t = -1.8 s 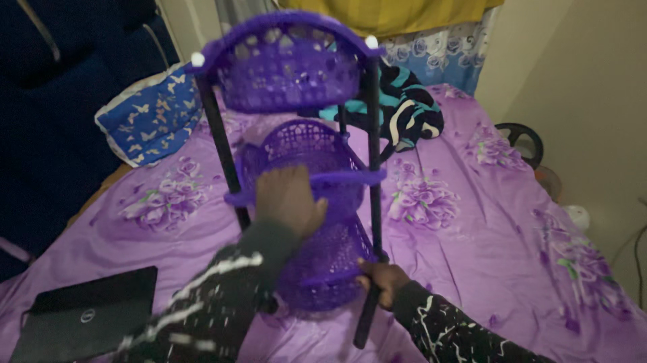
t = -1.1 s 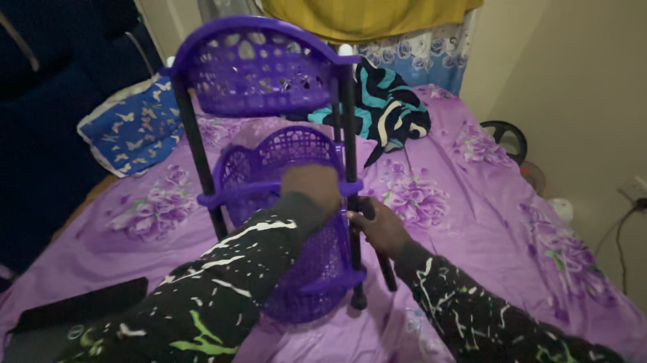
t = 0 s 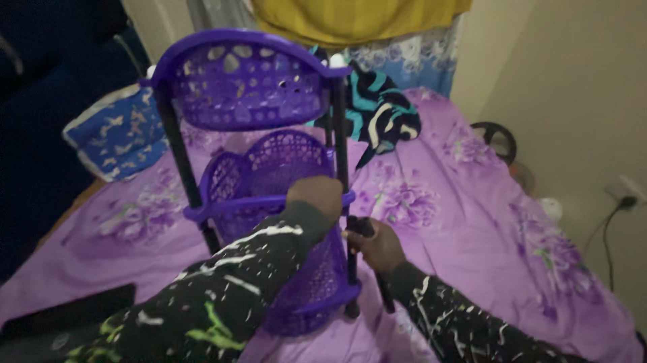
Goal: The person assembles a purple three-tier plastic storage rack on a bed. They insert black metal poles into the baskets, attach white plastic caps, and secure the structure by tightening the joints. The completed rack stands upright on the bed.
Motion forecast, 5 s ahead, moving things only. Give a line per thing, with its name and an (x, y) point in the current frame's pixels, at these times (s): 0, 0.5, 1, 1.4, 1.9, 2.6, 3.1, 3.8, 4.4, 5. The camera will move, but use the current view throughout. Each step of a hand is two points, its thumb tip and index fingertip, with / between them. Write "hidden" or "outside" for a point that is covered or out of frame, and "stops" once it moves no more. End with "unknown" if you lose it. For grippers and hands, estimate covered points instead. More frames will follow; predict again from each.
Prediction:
purple three-tier basket rack: (268, 187) (268, 184) (266, 186) (263, 185) (262, 187) (262, 188) (262, 190) (267, 211) (262, 201) (251, 196)
black pole: (378, 267) (385, 261) (388, 248) (399, 234) (390, 232) (359, 251) (357, 256) (356, 259) (355, 261) (337, 266)
black pole: (352, 252) (353, 251) (352, 240) (353, 229) (329, 218) (328, 212) (330, 214) (351, 279) (326, 226) (296, 212)
left hand: (334, 198)/(334, 199) (332, 199)/(332, 198) (332, 207)/(330, 204) (366, 223)/(341, 198) (354, 196)/(340, 200) (351, 185)/(336, 189) (353, 188)/(341, 190) (371, 276)/(359, 265) (347, 218)/(334, 213) (316, 193)/(308, 191)
right hand: (346, 232)/(350, 232) (351, 232)/(354, 222) (361, 213)/(367, 206) (363, 200)/(361, 191) (381, 180)/(374, 193) (351, 246)/(359, 243) (351, 259)/(356, 249) (360, 293)/(359, 272) (350, 299)/(356, 272) (335, 305)/(333, 294)

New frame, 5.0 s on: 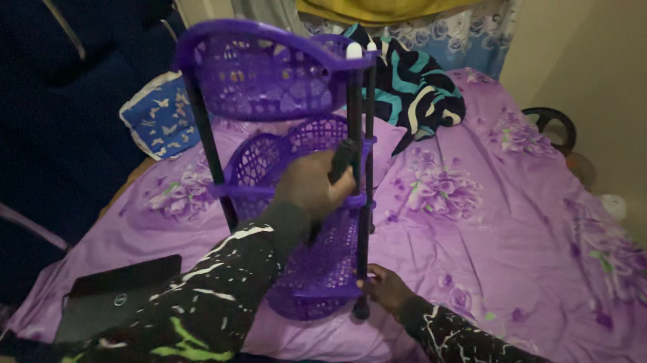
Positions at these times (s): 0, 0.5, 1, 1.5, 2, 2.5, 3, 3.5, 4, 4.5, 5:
purple three-tier basket rack: (283, 171) (293, 156) (296, 155) (298, 156) (298, 155) (300, 152) (296, 151) (298, 147) (296, 149) (295, 151) (302, 157)
black pole: (363, 247) (362, 205) (363, 205) (363, 209) (364, 209) (365, 208) (368, 210) (365, 211) (365, 214) (365, 213) (367, 219)
black pole: (330, 190) (332, 250) (328, 245) (326, 244) (326, 246) (330, 220) (356, 151) (357, 141) (358, 149) (359, 153) (360, 172)
left hand: (351, 171)/(342, 169) (340, 253)/(338, 243) (335, 252)/(330, 234) (335, 254)/(329, 232) (335, 257)/(329, 238) (339, 225)/(331, 212) (352, 150)/(359, 143) (357, 145)/(360, 131) (356, 151)/(363, 137) (361, 162)/(363, 143) (359, 175)/(366, 166)
right hand: (359, 284)/(356, 274) (356, 247)/(352, 244) (351, 234)/(358, 237) (354, 228)/(357, 228) (355, 232)/(353, 222) (355, 228)/(354, 221) (360, 232)/(357, 223) (359, 234)/(355, 220) (358, 233)/(355, 221) (356, 229)/(355, 223) (362, 210)/(360, 213)

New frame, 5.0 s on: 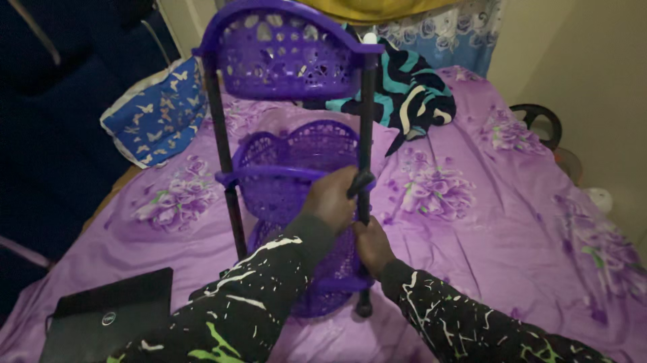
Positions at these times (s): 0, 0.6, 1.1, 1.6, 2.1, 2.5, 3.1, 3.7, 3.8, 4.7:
purple three-tier basket rack: (293, 171) (287, 172) (287, 172) (286, 174) (315, 182) (346, 173) (395, 179) (358, 189) (360, 190) (360, 182)
black pole: (363, 232) (361, 230) (361, 227) (360, 229) (382, 235) (406, 231) (453, 216) (434, 218) (432, 221) hidden
black pole: (355, 188) (356, 183) (356, 182) (358, 177) (262, 205) (245, 246) (288, 228) (292, 264) (294, 260) (331, 253)
left hand: (355, 190)/(361, 181) (348, 187)/(357, 179) (353, 186)/(358, 179) (353, 181)/(365, 174) (277, 174)/(270, 172) (256, 207)/(252, 197) (305, 195)/(303, 181) (311, 237)/(313, 230) (317, 241)/(317, 232) (355, 236)/(355, 227)
right hand: (357, 223)/(356, 226) (351, 234)/(360, 236) (350, 255)/(356, 259) (344, 277)/(336, 310) (334, 278)/(323, 286) (364, 281)/(364, 274) (423, 267)/(419, 269) (415, 264)/(411, 265) (414, 272)/(413, 274) (355, 249)/(369, 240)

